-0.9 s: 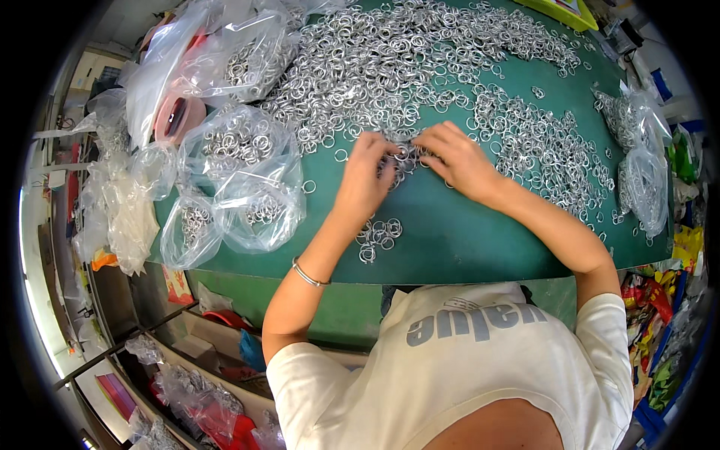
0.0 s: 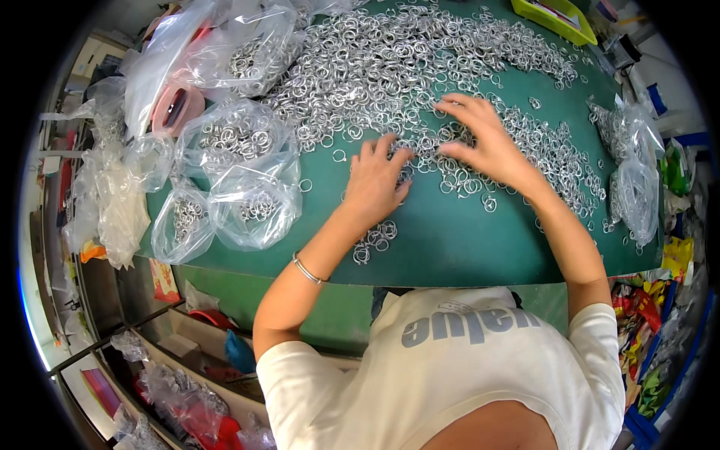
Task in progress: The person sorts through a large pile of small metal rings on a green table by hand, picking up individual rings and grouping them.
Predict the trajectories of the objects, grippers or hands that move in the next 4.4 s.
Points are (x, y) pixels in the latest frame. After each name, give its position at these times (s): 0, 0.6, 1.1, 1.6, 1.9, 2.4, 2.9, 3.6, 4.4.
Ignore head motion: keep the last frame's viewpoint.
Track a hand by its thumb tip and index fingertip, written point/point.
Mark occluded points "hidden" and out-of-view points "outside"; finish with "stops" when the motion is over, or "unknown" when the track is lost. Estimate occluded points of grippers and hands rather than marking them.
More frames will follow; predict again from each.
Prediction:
handful of silver rings: (401, 160) (341, 124) hidden hidden hidden hidden hidden hidden hidden
handful of silver rings: hidden (364, 183) (366, 181) (349, 157) (343, 133) hidden hidden hidden hidden
handful of silver rings: (464, 171) (470, 175) (463, 177) (536, 130) hidden hidden hidden hidden hidden
small cluster of silver rings: (376, 238) (376, 238) (376, 238) (376, 238) (376, 238) (409, 234) (432, 241) stops
small bunch of silver rings: hidden hidden hidden (465, 168) (465, 168) (465, 168) (441, 178) (471, 148) (479, 151)
left hand: (406, 189)/(409, 158) (332, 128)/(330, 103) (370, 190)/(369, 150) (343, 165)/(342, 152) (315, 152)/(310, 127) (362, 252)/(372, 236) (371, 221)/(366, 203) (404, 180)/(405, 151) (381, 183)/(386, 180)
right hand: (443, 150)/(440, 114) (506, 109)/(503, 105) (460, 206)/(449, 156) (545, 132)/(542, 113) (556, 141)/(557, 124) (433, 246)/(429, 232) (436, 187)/(439, 172) (467, 146)/(463, 141) (486, 153)/(488, 154)

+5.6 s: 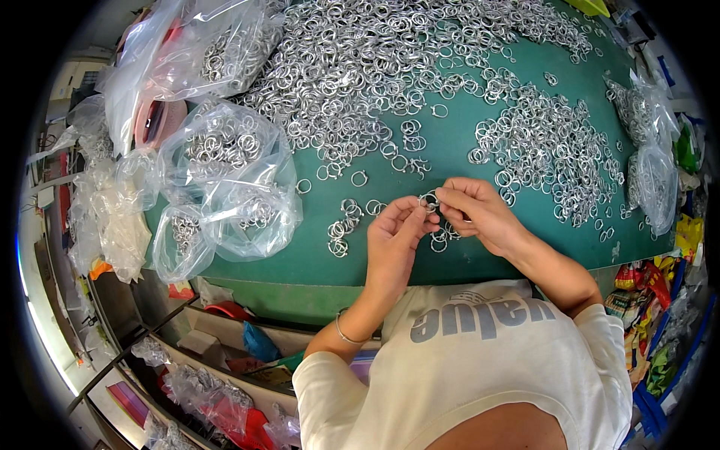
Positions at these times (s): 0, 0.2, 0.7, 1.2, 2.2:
silver metal ring: (428, 202) (429, 207) (428, 215) (431, 215) (375, 237)
left hand: (419, 209)/(424, 201) (416, 211)/(424, 202) (438, 225)/(429, 197) (429, 215)/(430, 209) (379, 246)/(375, 233)
right hand: (441, 192)/(447, 210) (440, 202)/(433, 204) (444, 208)/(443, 220) (444, 216)/(450, 220) (411, 217)/(407, 202)

